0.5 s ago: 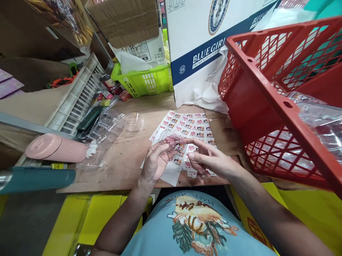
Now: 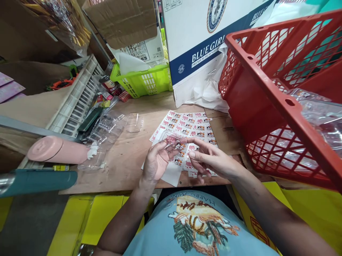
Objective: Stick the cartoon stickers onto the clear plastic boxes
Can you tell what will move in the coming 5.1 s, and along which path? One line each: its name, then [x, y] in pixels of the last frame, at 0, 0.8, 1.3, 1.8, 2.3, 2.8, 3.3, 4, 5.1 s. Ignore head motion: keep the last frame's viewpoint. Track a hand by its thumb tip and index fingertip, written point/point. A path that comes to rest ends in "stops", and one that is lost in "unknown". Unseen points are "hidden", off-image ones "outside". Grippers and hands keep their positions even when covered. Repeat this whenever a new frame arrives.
clear plastic box: [173, 146] [170, 148] outside hidden hidden hidden hidden hidden hidden
clear plastic box: [135, 123] [135, 123] [135, 123] [135, 123] [135, 123] [135, 123] [135, 123] [135, 123] [159, 132]
partly used white sticker sheet: [168, 158] [168, 158] [168, 158] [169, 156] [169, 164] [184, 155] [184, 150] [180, 137] [165, 153]
cartoon sticker: [175, 144] [172, 151] hidden hidden hidden hidden hidden hidden hidden
cartoon sticker: hidden hidden hidden hidden hidden hidden hidden [186, 121] [170, 91]
left hand: [167, 142]/[171, 140] [170, 146]/[172, 143] outside/[335, 158] [205, 113]/[205, 110] [168, 138]/[164, 127] [171, 134]/[171, 132] [173, 136]/[175, 132] [172, 126]/[181, 128] [157, 131]/[153, 119]
right hand: [190, 154]/[180, 142] [178, 164]/[187, 132] outside [310, 230]/[335, 199] [174, 137]/[175, 137] [178, 132]/[173, 125] [177, 130]/[176, 133] [193, 119]/[186, 118] [161, 148]/[172, 102]

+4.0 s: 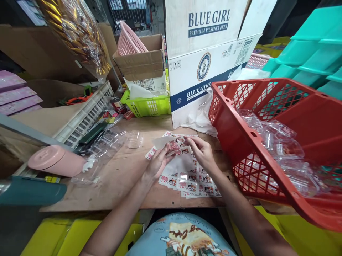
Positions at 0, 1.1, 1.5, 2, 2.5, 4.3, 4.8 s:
clear plastic box: [135, 140] [158, 150] [160, 150] [169, 154] [171, 153] [322, 154] [322, 154]
partly used white sticker sheet: [175, 155] [163, 165] [163, 165] [163, 165] [163, 165] [163, 165] [150, 151]
cartoon sticker: [181, 142] [170, 117] [189, 128] [175, 156] [175, 155] [324, 154] [324, 154]
left hand: [169, 145]/[176, 148] [156, 148]/[153, 137] [158, 149]/[161, 145] [173, 159]/[172, 153] [173, 160]/[172, 152] unknown
right hand: [186, 141]/[181, 139] [158, 164]/[170, 127] [192, 159]/[189, 133] [196, 175]/[180, 158] [192, 172]/[178, 158] [228, 199]/[236, 172] [163, 146]/[165, 139]

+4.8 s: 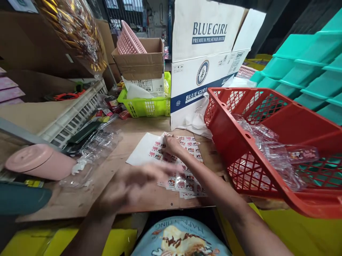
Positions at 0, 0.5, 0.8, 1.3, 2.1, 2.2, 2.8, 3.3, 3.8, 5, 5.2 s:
clear plastic box: hidden hidden hidden hidden hidden hidden hidden hidden hidden [160, 159] [191, 161]
partly used white sticker sheet: [149, 151] [171, 160] [172, 160] [175, 162] [179, 150] [180, 156] [169, 150] [179, 157] [158, 127] [154, 128] [155, 127]
cartoon sticker: hidden hidden hidden hidden [184, 140] [181, 138] [184, 131] [189, 115] [177, 130] [168, 126] [205, 125]
left hand: [150, 166]/[151, 152] [167, 151]/[169, 151] [171, 154]/[172, 153] [171, 155]/[172, 152] [163, 139]/[178, 146] [162, 139]/[177, 147] [155, 138]/[167, 145] [180, 164]/[179, 149] [123, 143]/[127, 131] [152, 147]/[151, 136] [156, 138]/[158, 137]
right hand: [161, 147]/[163, 139] [173, 151]/[172, 145] [173, 154]/[170, 154] [173, 154]/[172, 157] [188, 144]/[182, 141] [186, 144]/[181, 143] [183, 142]/[184, 133] [188, 141]/[194, 123] [178, 157]/[183, 135] [165, 172]/[171, 136] [184, 173]/[202, 137]

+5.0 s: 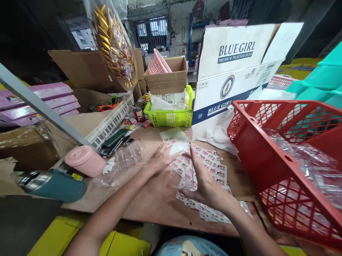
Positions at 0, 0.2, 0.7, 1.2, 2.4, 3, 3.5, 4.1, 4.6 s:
clear plastic box: [182, 173] [215, 180] [231, 180] [223, 181] [200, 175] [200, 174] [198, 176] [199, 176] [198, 178]
partly used white sticker sheet: [175, 140] [175, 139] [191, 162] [203, 172] [217, 172] stops
cartoon sticker: [190, 141] [231, 142] [279, 153] [237, 149] [206, 176] [204, 176] [203, 176] stops
left hand: [170, 159]/[171, 147] [175, 150]/[176, 149] [190, 173]/[187, 164] [199, 171]/[197, 165] [204, 181]/[202, 175] [203, 181]/[203, 176] [202, 181]/[201, 176] [198, 174]/[199, 175] [198, 175]/[201, 175]
right hand: [185, 187]/[194, 151] [206, 192]/[229, 155] [227, 195]/[284, 159] [223, 196]/[248, 156] [229, 209]/[214, 178] [224, 205]/[210, 178] [220, 201]/[209, 178] [214, 199]/[206, 178] [208, 203]/[213, 177]

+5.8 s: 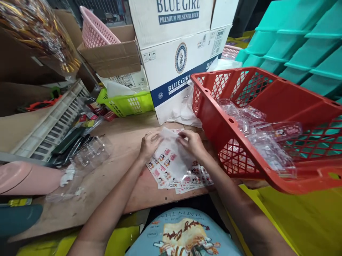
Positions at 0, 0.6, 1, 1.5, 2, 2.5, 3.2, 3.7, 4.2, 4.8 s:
clear plastic box: hidden hidden hidden hidden hidden hidden hidden [112, 149] [120, 149] [150, 161]
stack of clear plastic boxes: [92, 153] [92, 153] [92, 153] [92, 153] [92, 153] [92, 153] [85, 153] [96, 147] [96, 147] [98, 145]
partly used white sticker sheet: [174, 153] [176, 143] [180, 153] [180, 155] [179, 158] [178, 163] [144, 147] stops
cartoon sticker: hidden [168, 148] [173, 156] [173, 157] [175, 151] [169, 150] [162, 123] [114, 124] [137, 118] [156, 154]
left hand: [162, 139]/[160, 134] [164, 157]/[157, 150] [169, 161]/[166, 159] [167, 163]/[167, 161] [167, 164]/[167, 161] [168, 167]/[173, 155] [110, 152]/[100, 132] [110, 162]/[112, 139] [117, 160]/[115, 140] [151, 161]/[152, 153]
right hand: [179, 139]/[180, 134] [190, 138]/[191, 141] [195, 149]/[200, 145] [172, 163]/[167, 159] [179, 150]/[180, 155] [178, 159]/[171, 152] [166, 159]/[171, 131] [117, 159]/[113, 128] [117, 156]/[140, 120] [187, 170]/[166, 152]

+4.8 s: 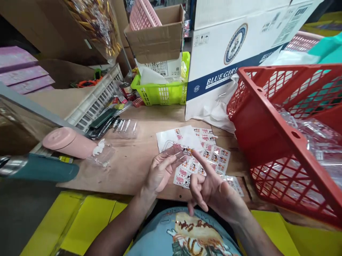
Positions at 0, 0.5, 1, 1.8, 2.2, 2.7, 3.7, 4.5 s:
clear plastic box: [175, 156] [185, 155] [184, 156] [184, 156] [184, 156] [184, 157] [199, 167] [196, 166]
cartoon sticker: [185, 151] [188, 155] [188, 155] [187, 156] [187, 155] [188, 155] [196, 163] [199, 164]
left hand: [177, 157]/[179, 149] [186, 160]/[186, 154] [185, 160]/[186, 156] [186, 160]/[187, 157] [186, 161]/[185, 158] [182, 155]/[184, 153] [188, 154]/[199, 157] [186, 157]/[193, 157]
right hand: [226, 180]/[195, 151] [222, 178]/[197, 158] [226, 183]/[198, 158] [218, 178]/[198, 158] [215, 178]/[197, 159] [206, 182]/[197, 159] [203, 190]/[200, 177] [211, 166]/[214, 166]

